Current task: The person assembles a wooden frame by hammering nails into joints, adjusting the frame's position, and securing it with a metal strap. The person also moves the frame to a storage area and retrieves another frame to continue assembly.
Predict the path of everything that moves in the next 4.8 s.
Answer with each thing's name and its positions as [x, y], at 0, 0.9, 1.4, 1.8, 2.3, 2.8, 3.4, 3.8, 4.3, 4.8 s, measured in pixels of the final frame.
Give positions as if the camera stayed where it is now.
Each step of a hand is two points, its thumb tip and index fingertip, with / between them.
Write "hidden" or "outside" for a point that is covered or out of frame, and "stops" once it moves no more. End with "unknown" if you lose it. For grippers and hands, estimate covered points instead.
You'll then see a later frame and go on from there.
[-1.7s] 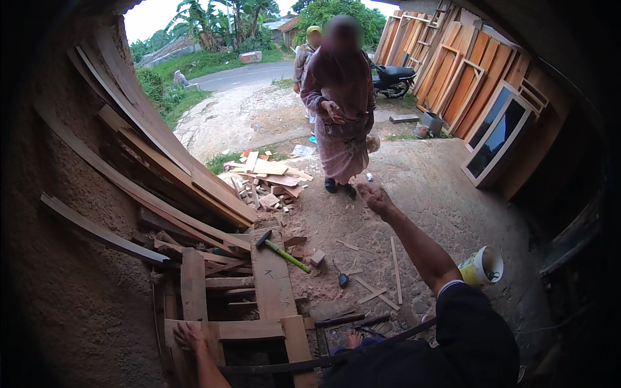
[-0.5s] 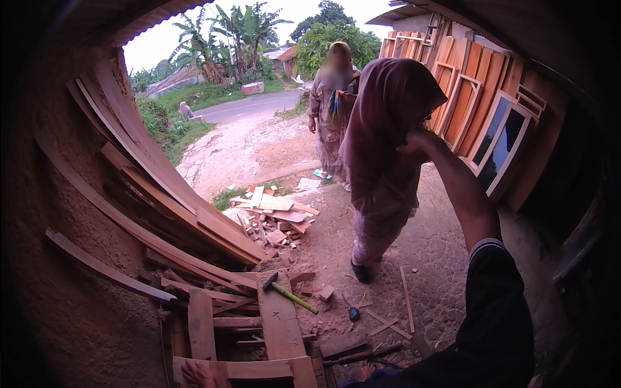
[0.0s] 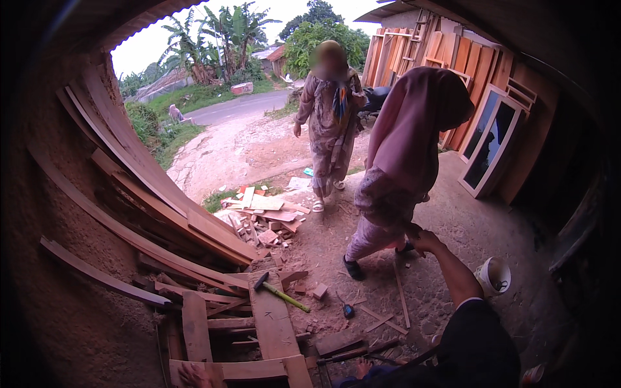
right hand: [410, 241]/[414, 238] [342, 360]/[339, 353] [343, 323]/[343, 314] [361, 260]/[372, 247] [391, 248]/[386, 235] [364, 345]/[368, 344] [344, 337]/[346, 336] [338, 360]/[335, 354] [347, 368]/[345, 360] [348, 369]/[351, 362]

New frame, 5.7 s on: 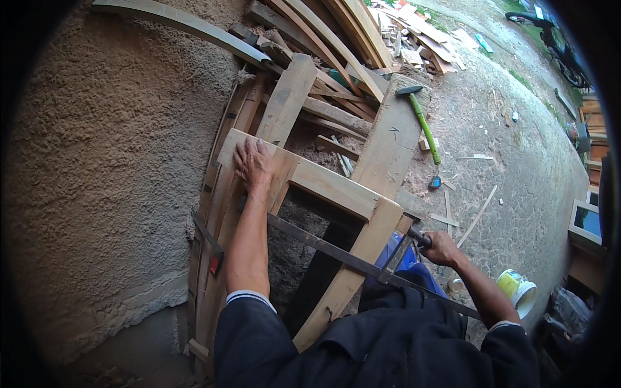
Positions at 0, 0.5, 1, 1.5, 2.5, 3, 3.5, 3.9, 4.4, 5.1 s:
bunch of small nails: [394, 132] [394, 132] [394, 132] [394, 132] [394, 132] [394, 132] [394, 132] [394, 130] [383, 120] [395, 123]
left hand: [261, 143]/[248, 140] [263, 143]/[250, 140] [296, 152]/[277, 136] [292, 149]/[276, 142] [284, 145]/[278, 142] [283, 146]/[278, 143] [281, 146]/[278, 144] [282, 146]/[279, 145] [284, 148]/[279, 144] [358, 128]/[372, 131]
right hand: [422, 254]/[423, 249] [424, 250]/[427, 246] [422, 248]/[428, 235] [421, 247]/[424, 234] [424, 255]/[429, 255] [423, 254]/[425, 250] [402, 143]/[403, 137] [393, 133]/[393, 133] [390, 128]/[393, 129] [397, 126]/[390, 119]

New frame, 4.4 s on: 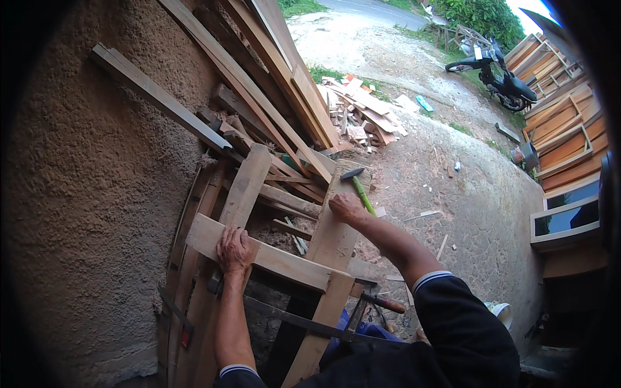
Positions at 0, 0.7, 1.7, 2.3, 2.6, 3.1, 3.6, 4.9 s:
bunch of small nails: [331, 202] [341, 205] [317, 205] [321, 205] [318, 203] [321, 220] [339, 287] [323, 274]
left hand: [245, 233]/[241, 229] [309, 212]/[321, 213] [314, 204]/[320, 206] [319, 205]/[326, 206] [313, 200]/[322, 204] [314, 212]/[326, 213] [338, 287]/[338, 285] [324, 276]/[321, 275]
right hand: [337, 208]/[340, 208] [343, 206]/[337, 201] [335, 201]/[332, 197] [339, 207]/[338, 202] [344, 189]/[345, 192] [327, 221]/[325, 219] [340, 281]/[344, 285] [374, 239]/[376, 226]

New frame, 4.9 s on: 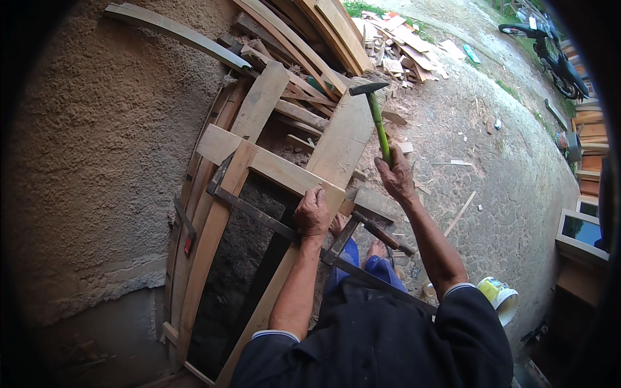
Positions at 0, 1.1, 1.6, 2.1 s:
hammer with green handle: [377, 118] [343, 191] [345, 171] [336, 163]
bunch of small nails: [319, 187] [326, 183] [328, 188] [332, 192]
left hand: [321, 191]/[319, 189] [326, 186]/[325, 188] [329, 189]/[332, 187] [330, 194]/[334, 193]
right hand: [378, 158]/[383, 147] [367, 220]/[353, 190] [347, 203]/[346, 193] [339, 195]/[338, 191]

